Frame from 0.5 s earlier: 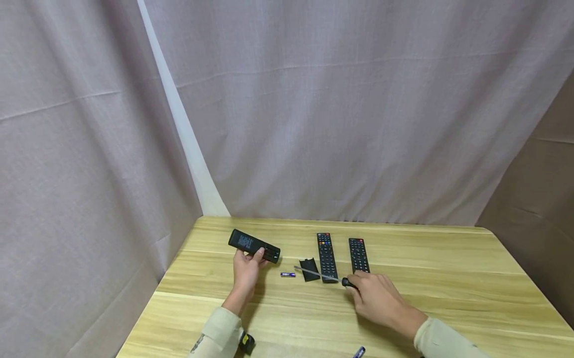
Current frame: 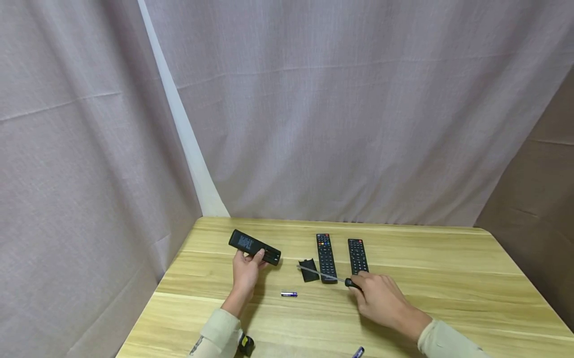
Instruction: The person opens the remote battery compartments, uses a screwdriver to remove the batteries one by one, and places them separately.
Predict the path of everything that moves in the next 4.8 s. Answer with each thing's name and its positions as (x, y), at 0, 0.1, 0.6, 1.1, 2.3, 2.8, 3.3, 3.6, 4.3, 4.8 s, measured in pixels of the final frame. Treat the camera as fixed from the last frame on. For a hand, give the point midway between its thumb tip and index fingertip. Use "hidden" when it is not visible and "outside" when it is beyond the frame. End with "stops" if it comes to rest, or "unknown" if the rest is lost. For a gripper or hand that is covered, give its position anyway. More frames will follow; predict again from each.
black remote with dark label: (255, 247) (255, 247) (255, 248) (256, 249) (268, 262) stops
left hand: (270, 247) (270, 247) (270, 248) (271, 248) (276, 256) (274, 260) (274, 264) stops

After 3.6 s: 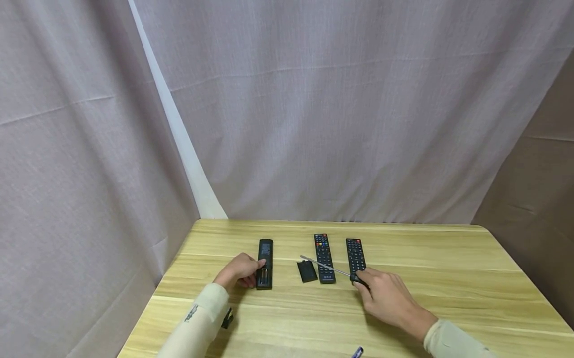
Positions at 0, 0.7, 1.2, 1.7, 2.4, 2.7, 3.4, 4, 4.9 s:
black and yellow screwdriver: (349, 275) (348, 277) (349, 277) (351, 278) (356, 277) (362, 278) (380, 273) (404, 267) (398, 279)
left hand: (273, 267) (272, 267) (272, 267) (270, 267) (269, 274) (268, 275) (266, 278) stops
right hand: (363, 278) (362, 281) (363, 281) (366, 281) (370, 281) (375, 283) (393, 279) (418, 277) (414, 290)

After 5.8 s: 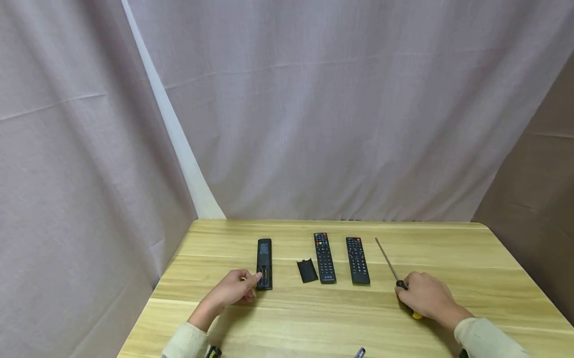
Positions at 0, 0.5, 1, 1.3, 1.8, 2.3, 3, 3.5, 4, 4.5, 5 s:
black and yellow screwdriver: (397, 280) (398, 281) (399, 281) (405, 280) (416, 278) (430, 275) stops
right hand: (412, 292) (412, 292) (413, 292) (418, 292) (427, 287) (439, 283) (439, 283) (430, 272) (404, 285) (400, 287) (405, 286)

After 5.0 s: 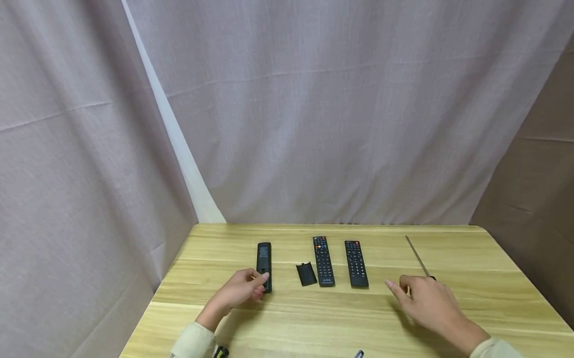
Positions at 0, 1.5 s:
left hand: (276, 277) (331, 243)

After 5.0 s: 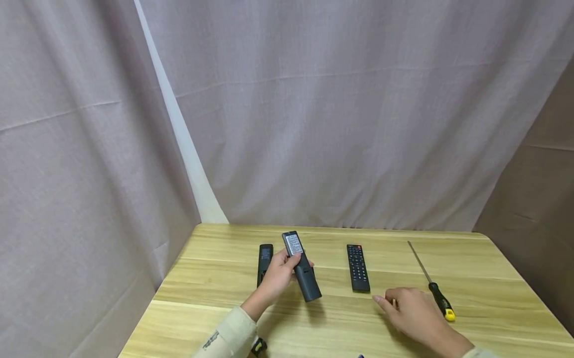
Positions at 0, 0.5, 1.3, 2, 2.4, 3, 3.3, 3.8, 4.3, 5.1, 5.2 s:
long black remote with white label: (301, 266) (305, 267) (312, 268) (312, 272) (312, 272) (314, 273) stops
narrow black battery cover: (309, 286) (313, 287) (320, 290) (318, 294) (319, 294) (319, 296) (319, 297) (320, 298) (324, 298) stops
left hand: (312, 250) (314, 249) (323, 251) (323, 256) (323, 256) (325, 257) (325, 257) (328, 259) (331, 264) (327, 261) (326, 261)
right hand: (390, 303) (353, 290) (326, 289) (325, 293) (324, 292) (325, 294) stops

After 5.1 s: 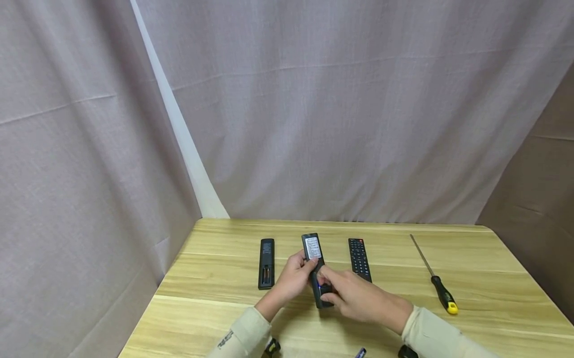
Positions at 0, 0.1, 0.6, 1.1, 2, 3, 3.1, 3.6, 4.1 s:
long black remote with white label: (317, 271) (317, 270) (310, 269) (301, 269) stops
narrow black battery cover: (328, 289) (329, 289) (333, 288) (343, 285) (338, 283) (339, 275) stops
left hand: (329, 255) (328, 255) (321, 254) (312, 252) stops
right hand: (329, 290) (330, 290) (336, 286) (347, 286) (352, 291) (350, 281) (349, 280) (349, 278) (369, 270)

